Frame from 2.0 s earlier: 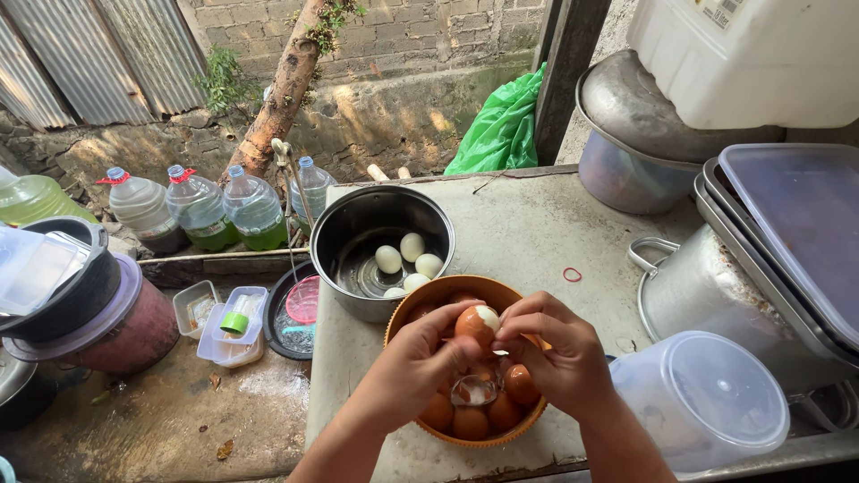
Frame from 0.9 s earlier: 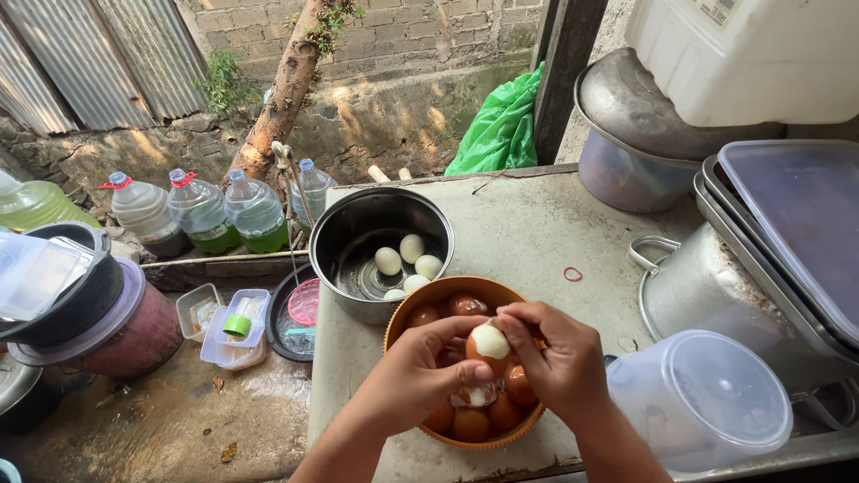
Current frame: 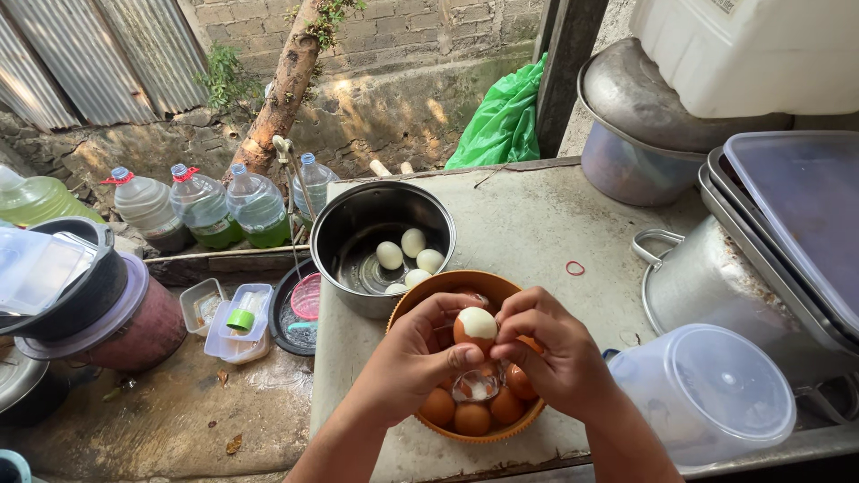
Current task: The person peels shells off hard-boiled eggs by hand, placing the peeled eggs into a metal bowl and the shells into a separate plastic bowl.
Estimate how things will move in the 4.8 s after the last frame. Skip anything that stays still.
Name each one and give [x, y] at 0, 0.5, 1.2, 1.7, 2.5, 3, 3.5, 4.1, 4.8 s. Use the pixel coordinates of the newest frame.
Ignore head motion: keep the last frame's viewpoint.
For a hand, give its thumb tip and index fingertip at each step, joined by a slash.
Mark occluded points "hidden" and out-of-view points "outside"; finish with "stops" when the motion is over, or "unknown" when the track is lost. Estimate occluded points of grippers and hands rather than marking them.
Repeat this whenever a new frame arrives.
hard-boiled egg: [475, 330] [467, 318] [461, 311] [470, 325] [463, 315] [464, 325] [465, 335] [478, 348] [485, 346]
left hand: [477, 348]/[481, 307] [454, 322]/[470, 290] [447, 318]/[464, 281] [466, 336]/[478, 296] [453, 322]/[472, 289] [458, 336]/[473, 289] [482, 353]/[475, 313] [491, 374]/[486, 326] [493, 372]/[490, 325]
right hand: [495, 349]/[504, 341] [511, 327]/[502, 307] [504, 332]/[501, 328] [494, 354]/[483, 323] [512, 338]/[517, 332] [560, 343]/[564, 340] [489, 365]/[480, 317] [499, 380]/[505, 353] [507, 379]/[524, 358]

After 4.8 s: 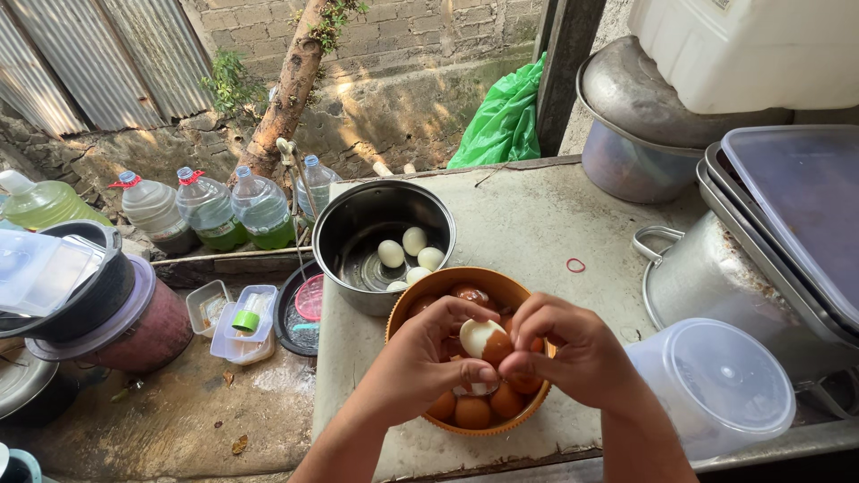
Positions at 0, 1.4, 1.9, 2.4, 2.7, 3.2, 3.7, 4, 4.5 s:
hard-boiled egg: [485, 342] [476, 342] [479, 359] [476, 386] [478, 386] [476, 340] [405, 299] [375, 281] [375, 281]
left hand: [492, 368]/[489, 321] [493, 359]/[478, 319] [495, 374]/[491, 335] [479, 400]/[490, 369] [468, 414]/[495, 368] [490, 364]/[506, 328] [394, 268]/[383, 241] [442, 359]/[446, 346] [470, 339]/[459, 313]
right hand: [507, 375]/[524, 354] [502, 327]/[507, 319] [525, 311]/[508, 301] [506, 330]/[503, 316] [509, 330]/[508, 317] [518, 318]/[518, 307] [499, 348]/[484, 332] [485, 359]/[474, 326] [485, 335]/[469, 300]

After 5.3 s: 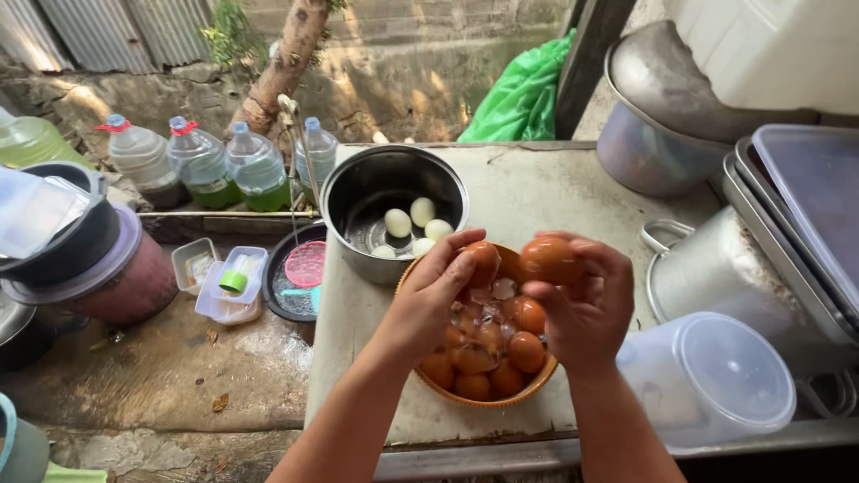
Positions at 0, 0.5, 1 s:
brown egg: [479, 263] [486, 280] [474, 287]
brown egg: [552, 260] [538, 260] [522, 276]
left hand: [469, 257]/[484, 238] [473, 268]/[499, 248] [470, 276]/[483, 257]
right hand: [529, 287]/[566, 244] [519, 288]/[541, 260] [501, 308]/[504, 272]

